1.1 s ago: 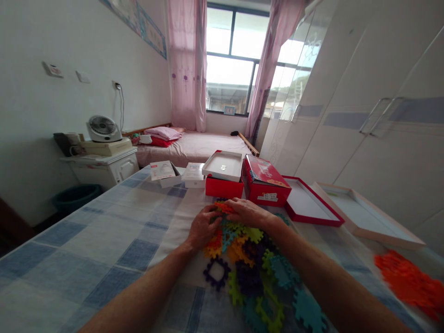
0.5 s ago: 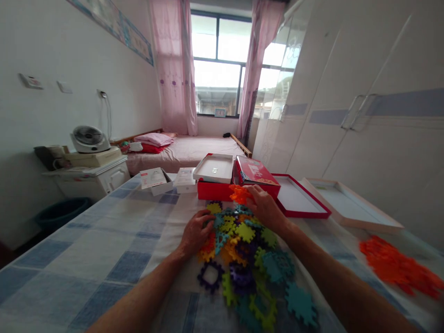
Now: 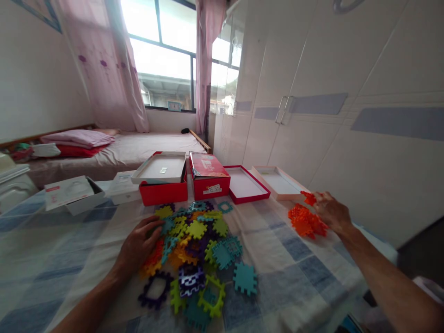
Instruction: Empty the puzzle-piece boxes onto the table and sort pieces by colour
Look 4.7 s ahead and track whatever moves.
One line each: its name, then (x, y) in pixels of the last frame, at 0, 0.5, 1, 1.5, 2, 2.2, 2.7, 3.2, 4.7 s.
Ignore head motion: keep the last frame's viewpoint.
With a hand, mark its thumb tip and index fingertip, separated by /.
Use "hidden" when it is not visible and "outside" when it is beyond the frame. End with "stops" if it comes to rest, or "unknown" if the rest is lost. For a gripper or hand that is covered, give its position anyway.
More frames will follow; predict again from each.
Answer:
orange puzzle piece: (155, 253) (155, 253) (143, 255) (209, 211) (306, 209) hidden hidden hidden hidden
lime green puzzle piece: (221, 227) (221, 227) (221, 227) (221, 227) (221, 227) (221, 227) (221, 227) (221, 227) (216, 214)
left hand: (161, 229)/(164, 225) (140, 218)/(150, 216) (124, 217)/(142, 217) (129, 218)/(143, 218) (133, 218)/(146, 219) (134, 218)/(147, 219) (134, 217)/(147, 218) (135, 217)/(150, 219) (136, 217)/(153, 220)

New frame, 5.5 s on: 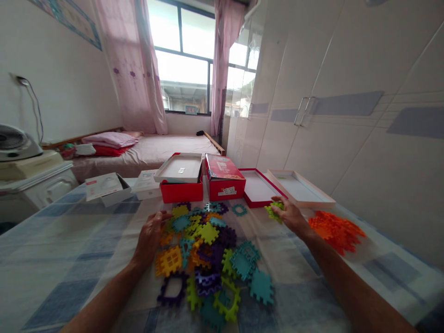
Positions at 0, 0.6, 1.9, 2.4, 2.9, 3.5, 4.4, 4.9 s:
lime green puzzle piece: (275, 210) (288, 224) stops
solid lime green puzzle piece: (207, 232) (207, 232) (194, 224) (195, 205) (178, 214) (252, 208) (271, 219) (271, 219)
lime green puzzle piece: (180, 211) (180, 211) (180, 211) (180, 211) (178, 209) (250, 207) (270, 219) (270, 219)
lime green puzzle piece: hidden hidden hidden hidden hidden hidden (176, 228) (191, 214)
left hand: (162, 213)/(171, 216) (161, 212)/(173, 217) (180, 223)/(180, 216) (169, 218)/(172, 212) (171, 227)/(175, 210) (172, 223)/(176, 218) (161, 229)/(168, 216) (163, 225)/(167, 214)
right hand: (272, 206)/(270, 199) (238, 221)/(233, 215) (191, 223)/(193, 216) (194, 204)/(198, 199) (183, 212)/(184, 211) (252, 202)/(251, 199) (182, 224)/(180, 220) (193, 212)/(198, 219)

